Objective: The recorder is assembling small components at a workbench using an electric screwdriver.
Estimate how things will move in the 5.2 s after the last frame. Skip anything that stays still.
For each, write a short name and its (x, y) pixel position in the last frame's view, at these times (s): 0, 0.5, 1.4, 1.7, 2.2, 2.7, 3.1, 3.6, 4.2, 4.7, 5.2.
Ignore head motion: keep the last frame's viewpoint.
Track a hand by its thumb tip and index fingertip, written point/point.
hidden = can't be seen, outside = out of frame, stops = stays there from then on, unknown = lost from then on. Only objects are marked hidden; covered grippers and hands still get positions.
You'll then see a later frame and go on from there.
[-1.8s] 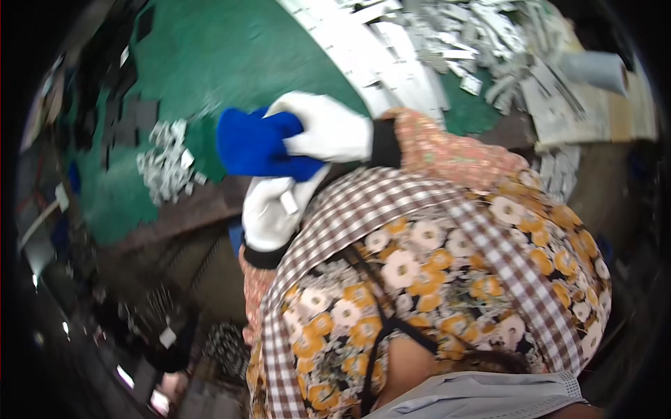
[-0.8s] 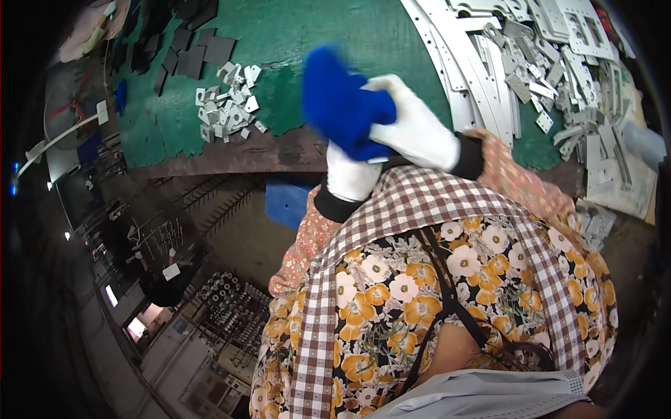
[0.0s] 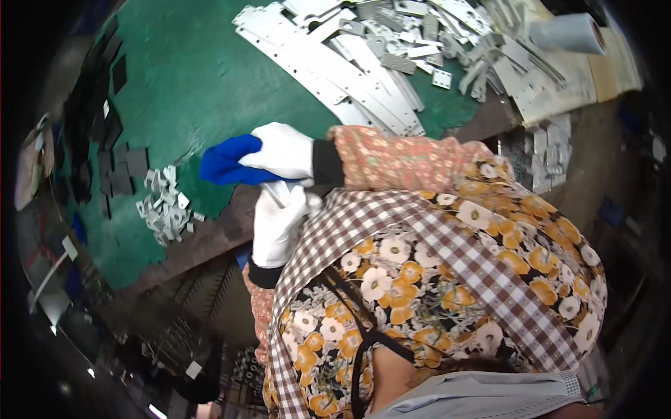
blue cloth: (231, 162) (230, 130) (228, 147) (273, 77) (248, 138) (235, 187) (228, 110) (245, 107) (248, 157) (243, 172) (222, 180)
small aluminum blocks: (279, 193) (278, 189) (277, 182) (274, 151) (266, 147) (255, 142) (264, 182) (264, 163) (276, 174) hidden hidden
left hand: (300, 191)/(298, 175) (294, 158)/(263, 137) (272, 170)/(267, 158) (273, 163)/(262, 164) (271, 165)/(275, 157) (271, 175)/(275, 160) (249, 171)/(256, 155) (260, 162)/(252, 142) (276, 162)/(268, 156) (270, 164)/(259, 151) (260, 173)/(239, 161)
right hand: (241, 161)/(245, 150) (245, 132)/(250, 116) (245, 139)/(241, 122) (277, 71)/(273, 67) (260, 149)/(257, 126) (253, 170)/(240, 145) (244, 124)/(241, 123) (252, 113)/(249, 108) (263, 149)/(253, 131) (252, 167)/(240, 144) (238, 180)/(232, 155)

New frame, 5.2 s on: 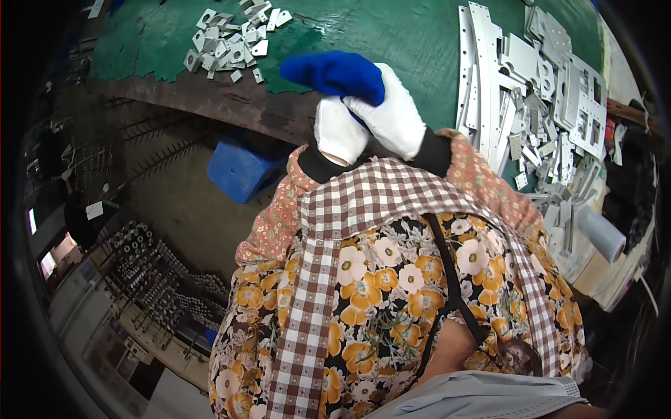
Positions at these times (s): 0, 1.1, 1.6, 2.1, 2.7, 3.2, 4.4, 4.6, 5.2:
blue cloth: (335, 75) (418, 46) stops
blue-handled tool with metal shaft: hidden (377, 163) (343, 168) (327, 188) (325, 179) (336, 174) (335, 162) (340, 159) (410, 179)
small aluminum blocks: hidden (303, 203) (275, 195) (271, 202) (258, 197) (270, 188) (240, 173) (256, 165) (349, 82)
left hand: (369, 104)/(365, 79) (298, 197)/(308, 182) (253, 192)/(262, 189) (249, 203)/(254, 200) (250, 186)/(253, 179) (272, 178)/(260, 173) (249, 158)/(252, 153) (235, 153)/(242, 151) (359, 83)/(364, 80)
right hand: (353, 91)/(365, 69) (393, 170)/(405, 166) (363, 195)/(373, 187) (347, 206)/(360, 185) (342, 193)/(361, 177) (357, 195)/(377, 178) (353, 186)/(376, 168) (358, 191)/(381, 174) (429, 211)/(440, 198)

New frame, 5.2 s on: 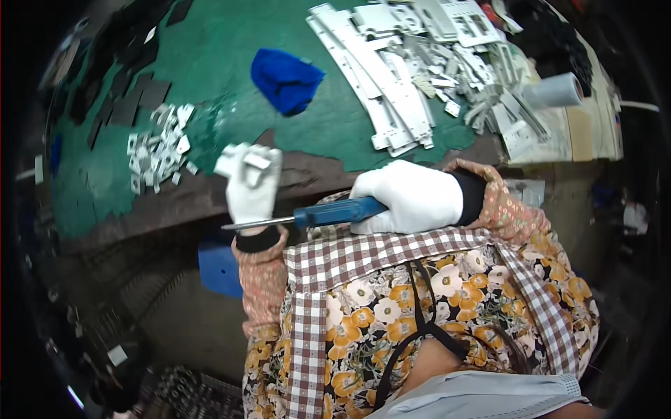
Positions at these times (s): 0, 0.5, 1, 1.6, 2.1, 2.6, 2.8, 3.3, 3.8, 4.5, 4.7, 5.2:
blue-handled tool with metal shaft: (327, 214) (423, 171) (396, 178) (339, 136) (239, 178) (223, 176) (221, 178) (220, 176) (216, 177) (225, 174) (226, 172) (226, 167)
left hand: (249, 158)/(252, 152) (423, 101)/(420, 102) (397, 82)/(398, 83) (235, 136)/(231, 134) (165, 161)/(158, 156) (158, 179)/(151, 167) (161, 174)/(153, 166) (164, 172)/(158, 170) (157, 169)/(159, 165) (153, 161)/(155, 152) (157, 159)/(156, 156) (191, 160)/(184, 150)
right hand: (360, 230)/(368, 210) (407, 209)/(411, 193) (393, 209)/(394, 190) (340, 171)/(341, 159) (242, 203)/(259, 189) (222, 204)/(240, 192) (219, 204)/(237, 191) (216, 201)/(235, 190) (214, 201)/(231, 189) (219, 199)/(238, 186) (220, 196)/(240, 184) (221, 191)/(239, 179)

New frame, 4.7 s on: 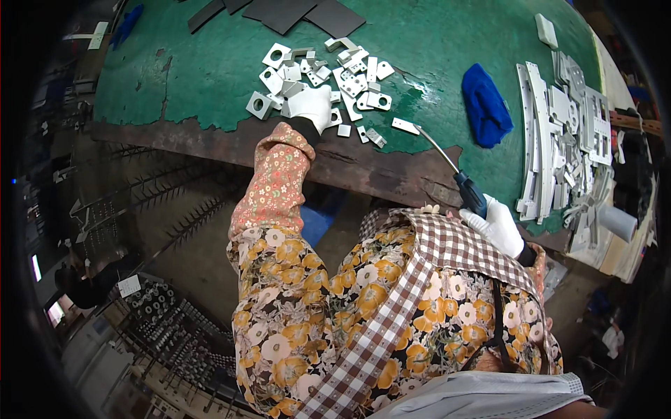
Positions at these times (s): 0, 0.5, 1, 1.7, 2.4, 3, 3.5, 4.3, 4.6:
blue-handled tool with metal shaft: (470, 193) (472, 188) (477, 190) (474, 186) (387, 210) (360, 253) stops
rectangular aluminum block: hidden hidden hidden hidden (305, 231) (325, 261) (330, 260) (340, 261) (342, 260)
left hand: (328, 100)/(325, 95) (390, 134)/(386, 119) (344, 95)/(347, 94) (302, 108)/(294, 99) (289, 223)/(295, 228) (320, 281)/(317, 273) (330, 268)/(326, 268) (341, 271)/(337, 271) (344, 271)/(340, 270)
right hand: (462, 213)/(471, 207) (465, 208)/(473, 202) (470, 210)/(477, 204) (466, 208)/(471, 203) (399, 233)/(411, 218) (377, 261)/(387, 234) (374, 258)/(378, 231) (370, 255)/(371, 227) (370, 256)/(371, 229)

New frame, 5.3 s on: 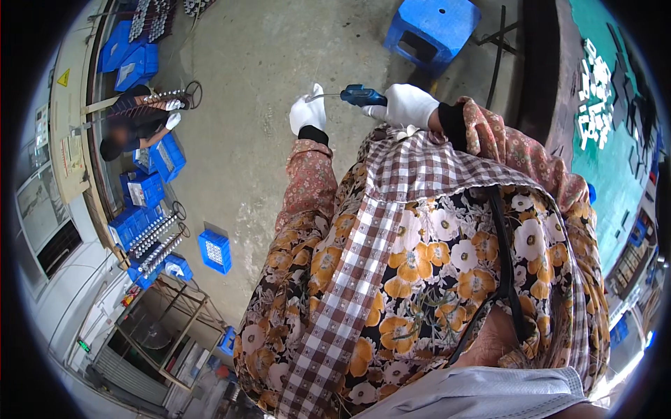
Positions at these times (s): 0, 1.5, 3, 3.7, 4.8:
blue cloth: (591, 193) (591, 193) (591, 193) (591, 193) (547, 122)
blue-handled tool with metal shaft: (361, 96) (365, 102) (389, 88) (500, 144) (542, 181)
rectangular aluminum block: (308, 98) (310, 116) (312, 78) (500, 101) hidden
left hand: (317, 87)/(314, 98) (318, 104)/(313, 119) (329, 63)/(316, 80) (513, 72)/(526, 112) (545, 144)/(540, 118)
right hand: (364, 114)/(392, 114) (364, 117)/(393, 122) (385, 104)/(406, 121) (501, 150)/(495, 159) (501, 120)/(519, 101)

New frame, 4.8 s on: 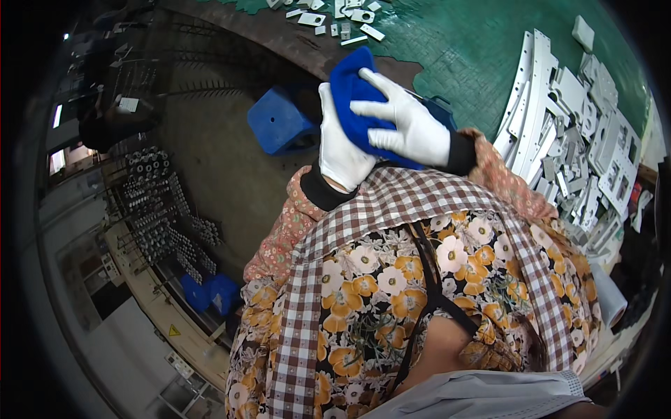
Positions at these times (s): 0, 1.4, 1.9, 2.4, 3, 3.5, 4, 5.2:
blue cloth: (359, 105) (386, 61) (378, 76) (374, 90) (441, 54) stops
blue-handled tool with metal shaft: (440, 112) hidden hidden hidden (426, 128) (364, 147) (368, 137) (367, 135)
rectangular aluminum block: hidden (361, 108) (365, 115) (324, 126) (286, 139) (270, 145) (282, 128) (296, 124)
left hand: (390, 104)/(379, 87) (350, 89)/(386, 96) (358, 85)/(378, 89) (379, 109)/(379, 119) (278, 121)/(300, 110) (253, 137)/(264, 127) (261, 120)/(280, 107) (302, 116)/(300, 108)
right hand: (371, 129)/(359, 103) (388, 56)/(377, 48) (383, 57)/(371, 47) (367, 72)/(363, 45) (435, 149)/(442, 137) (380, 168)/(370, 142) (386, 153)/(387, 132) (382, 158)/(389, 137)

